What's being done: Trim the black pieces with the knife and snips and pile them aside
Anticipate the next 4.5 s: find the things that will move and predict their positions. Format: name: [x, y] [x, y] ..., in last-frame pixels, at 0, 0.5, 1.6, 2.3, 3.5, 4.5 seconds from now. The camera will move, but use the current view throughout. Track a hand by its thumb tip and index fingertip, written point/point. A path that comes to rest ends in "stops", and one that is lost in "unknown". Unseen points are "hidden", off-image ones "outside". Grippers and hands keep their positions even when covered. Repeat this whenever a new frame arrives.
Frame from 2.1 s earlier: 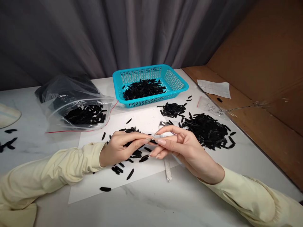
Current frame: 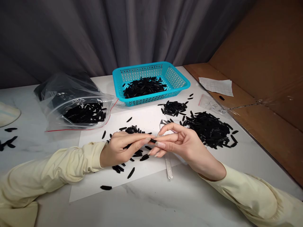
white-wrapped craft knife: [167, 158] [167, 158] [167, 158] [167, 158] [167, 152] [199, 127]
left hand: [146, 139]/[155, 138] [148, 142]/[154, 137] [146, 142]/[160, 132] [146, 142]/[159, 134] [149, 138]/[156, 134] [148, 140]/[156, 135]
right hand: [158, 142]/[161, 136] [159, 139]/[161, 136] [158, 140]/[160, 129] [158, 141]/[157, 128] [172, 137]/[163, 136] [170, 140]/[177, 143]

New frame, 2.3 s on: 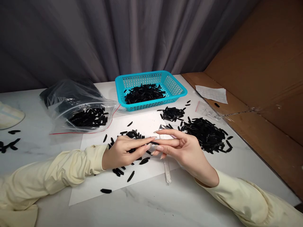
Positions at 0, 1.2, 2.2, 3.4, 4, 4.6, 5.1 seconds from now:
white-wrapped craft knife: [166, 161] [166, 156] [195, 132] [204, 128] [199, 125] [192, 141] [185, 138]
small black oblong piece: [154, 143] [152, 140] [153, 141] [153, 140] [153, 140] [153, 142] [157, 150]
right hand: [157, 145]/[156, 133] [171, 141]/[162, 141] [168, 144]/[174, 147] [167, 131]/[159, 129] [178, 138]/[163, 140] [174, 147]/[158, 150] [161, 144]/[161, 151]

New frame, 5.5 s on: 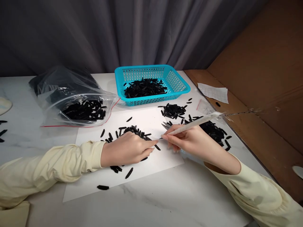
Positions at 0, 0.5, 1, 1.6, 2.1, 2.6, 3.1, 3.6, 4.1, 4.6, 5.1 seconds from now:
white-wrapped craft knife: [189, 126] [175, 144] [168, 148] [173, 155] [192, 161] [186, 175] [185, 170] [228, 140] [223, 139] [215, 136] [223, 144]
small black oblong piece: [157, 148] [159, 147] [161, 141] [163, 137] [160, 130] [161, 147] [160, 147] [159, 146] stops
left hand: [152, 148]/[157, 144] [152, 148]/[153, 150] [159, 144]/[159, 145] [162, 138]/[163, 139] [159, 133]/[159, 133] [157, 149]/[161, 146] [157, 149]/[157, 148] stops
right hand: [164, 136]/[167, 143] [169, 137]/[175, 147] [164, 144]/[165, 146] [160, 148]/[164, 143] [162, 137]/[157, 143] [166, 154]/[168, 159] [167, 152]/[164, 149] [178, 131]/[167, 134] [170, 138]/[173, 143] [167, 144]/[170, 146] [167, 146]/[168, 151]

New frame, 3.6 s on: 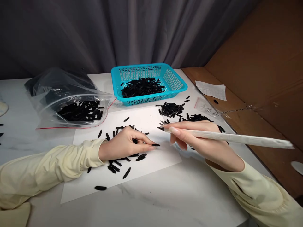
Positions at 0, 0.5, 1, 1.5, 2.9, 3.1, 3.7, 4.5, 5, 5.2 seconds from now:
white-wrapped craft knife: [223, 137] [218, 136] [210, 133] [218, 141] [174, 180] [166, 180] [194, 175] [216, 143] [223, 146] [224, 146]
small black oblong piece: [156, 145] [155, 144] [155, 143] [155, 143] [153, 138] [152, 137] [154, 136] [156, 134] stops
left hand: [154, 148]/[155, 147] [154, 147]/[155, 147] [153, 147]/[154, 147] [153, 146]/[154, 148] [152, 139]/[151, 143] [151, 139]/[151, 144] [153, 137]/[152, 141] [154, 135]/[155, 136] stops
right hand: [174, 129]/[163, 132] [166, 137]/[169, 141] [164, 143]/[166, 145] [163, 145]/[164, 149] [162, 149]/[152, 151] [160, 150]/[151, 149] [163, 139]/[159, 143] [161, 135]/[170, 142] [163, 136]/[172, 145] [163, 136]/[174, 146]

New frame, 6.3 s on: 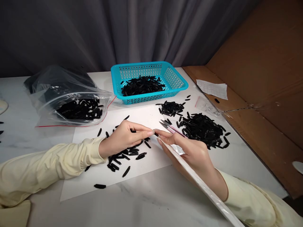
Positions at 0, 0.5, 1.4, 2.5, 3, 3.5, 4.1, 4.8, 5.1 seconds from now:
white-wrapped craft knife: [198, 179] [227, 148] [208, 129] [180, 144] [165, 145] [165, 149] stops
right hand: [163, 144]/[158, 143] [163, 134]/[172, 145] [163, 131]/[173, 138] [171, 128]/[161, 118] [164, 131]/[155, 127] [159, 145]/[145, 138] [126, 171]/[137, 162] [147, 155]/[148, 161] [148, 151]/[147, 156]

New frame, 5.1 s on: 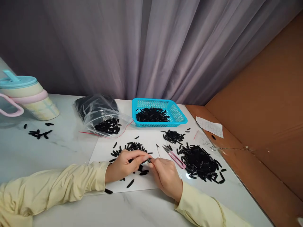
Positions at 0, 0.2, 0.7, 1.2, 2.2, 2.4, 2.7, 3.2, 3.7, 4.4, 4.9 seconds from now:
small black oblong piece: [149, 160] [148, 155] [150, 153] [149, 157] [151, 156] [151, 156] [151, 156] [150, 155] [149, 156] [149, 157] [148, 158]
left hand: [146, 156]/[150, 160] [145, 150]/[146, 157] [148, 151]/[146, 159] [147, 160]/[150, 156] [144, 156]/[151, 153] [145, 157]/[152, 154] [145, 158]/[152, 154] [144, 156]/[150, 154] [145, 153]/[148, 157] [144, 154]/[146, 158] [144, 155]/[145, 160]
right hand: [152, 164]/[150, 171] [146, 165]/[150, 160] [151, 156]/[145, 150] [153, 158]/[147, 157] [152, 160]/[150, 158] [153, 160]/[150, 158] [151, 159]/[150, 156] [152, 158]/[149, 155] [154, 154]/[151, 160] [154, 153]/[151, 161] [151, 154]/[144, 161]

